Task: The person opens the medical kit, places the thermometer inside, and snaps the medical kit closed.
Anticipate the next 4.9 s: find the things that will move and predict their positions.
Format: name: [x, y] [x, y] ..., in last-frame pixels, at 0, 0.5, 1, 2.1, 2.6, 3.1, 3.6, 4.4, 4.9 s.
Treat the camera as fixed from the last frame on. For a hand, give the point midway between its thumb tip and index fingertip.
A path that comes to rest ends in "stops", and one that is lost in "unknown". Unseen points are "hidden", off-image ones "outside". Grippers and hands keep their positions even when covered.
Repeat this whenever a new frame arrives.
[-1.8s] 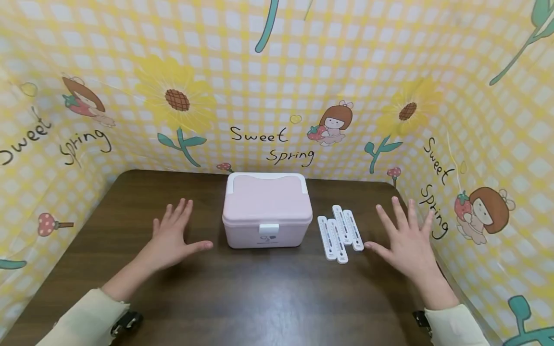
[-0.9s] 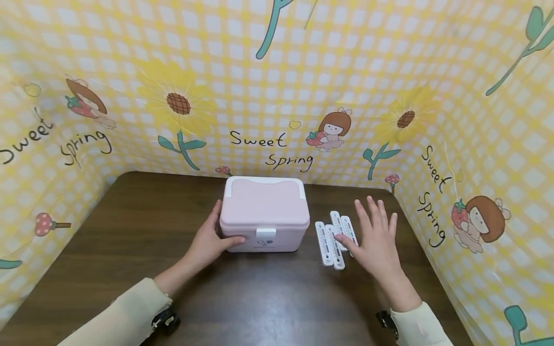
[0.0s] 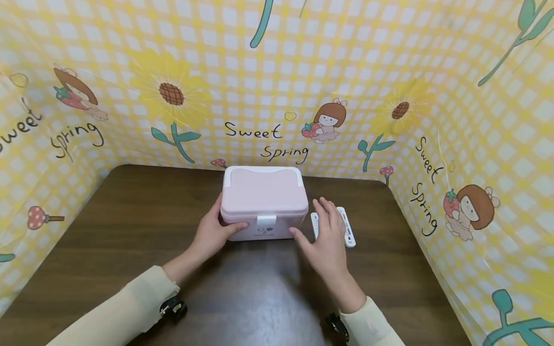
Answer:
right hand: [294, 214] [280, 216] [267, 219] [261, 216] [261, 216] [261, 216] [261, 216] [261, 228] [260, 227]

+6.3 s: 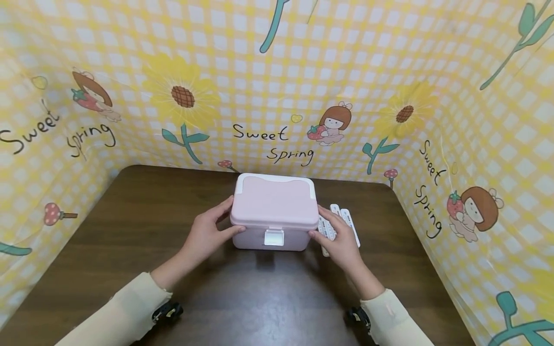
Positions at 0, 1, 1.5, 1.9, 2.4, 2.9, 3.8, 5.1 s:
left hand: [232, 211] [232, 191] [233, 173] [234, 164] [233, 167] [232, 174] [232, 181] [232, 183]
right hand: [303, 219] [312, 200] [312, 186] [309, 180] [303, 183] [301, 184] [301, 191] [300, 191]

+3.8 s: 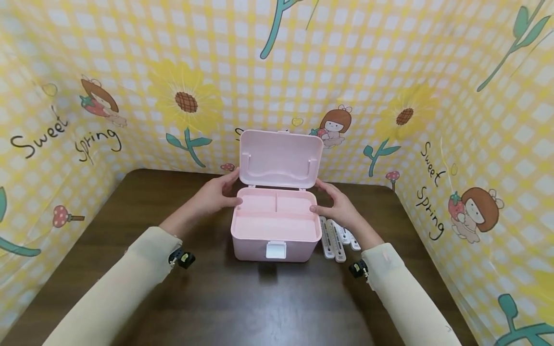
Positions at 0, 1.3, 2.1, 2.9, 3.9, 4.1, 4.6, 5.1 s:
white thermometer: [353, 240] [353, 240] [353, 240] [353, 240] [353, 240] [353, 240] [353, 240] [355, 229]
left hand: [234, 184] [234, 186] [231, 189] [233, 219] [234, 226] stops
right hand: [302, 193] [301, 193] [301, 194] [305, 195] [341, 221] [346, 226] [348, 233] [345, 240]

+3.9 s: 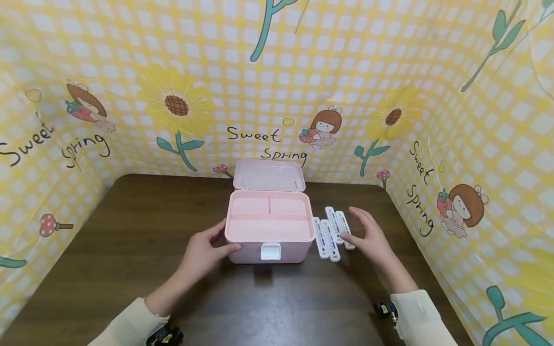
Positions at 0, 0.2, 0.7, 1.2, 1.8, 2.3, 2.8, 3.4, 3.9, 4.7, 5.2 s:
white thermometer: [345, 230] [345, 230] [345, 230] [347, 229] [345, 227] [354, 220] [355, 207] [355, 198] [347, 196] [322, 210] [305, 218]
right hand: [335, 220] [339, 226] [341, 233] [339, 240] [339, 243] [351, 234] [355, 222] [357, 212] [353, 208] [333, 213] [318, 216]

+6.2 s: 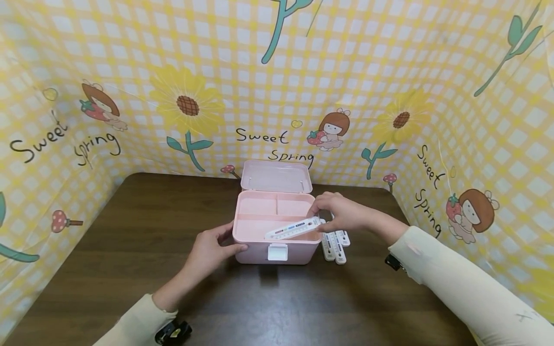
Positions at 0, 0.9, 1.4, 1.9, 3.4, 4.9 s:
white thermometer: [293, 229] [272, 233] [265, 234] stops
right hand: [303, 225] [285, 230] [281, 234] [280, 236] [325, 213] [340, 236]

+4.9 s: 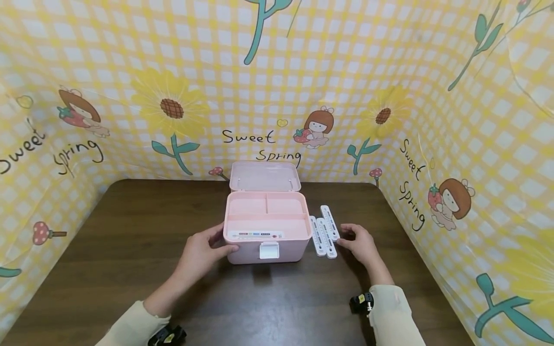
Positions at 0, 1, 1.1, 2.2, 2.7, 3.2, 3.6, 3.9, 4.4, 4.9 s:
white thermometer: [330, 223] [333, 220] [333, 220] [342, 207] [337, 199] [330, 196] [326, 196] [319, 202] [316, 200] [301, 205]
right hand: [330, 232] [325, 233] [326, 233] [341, 222] [341, 215] [338, 210] [335, 210] [330, 214] [324, 214] [314, 213]

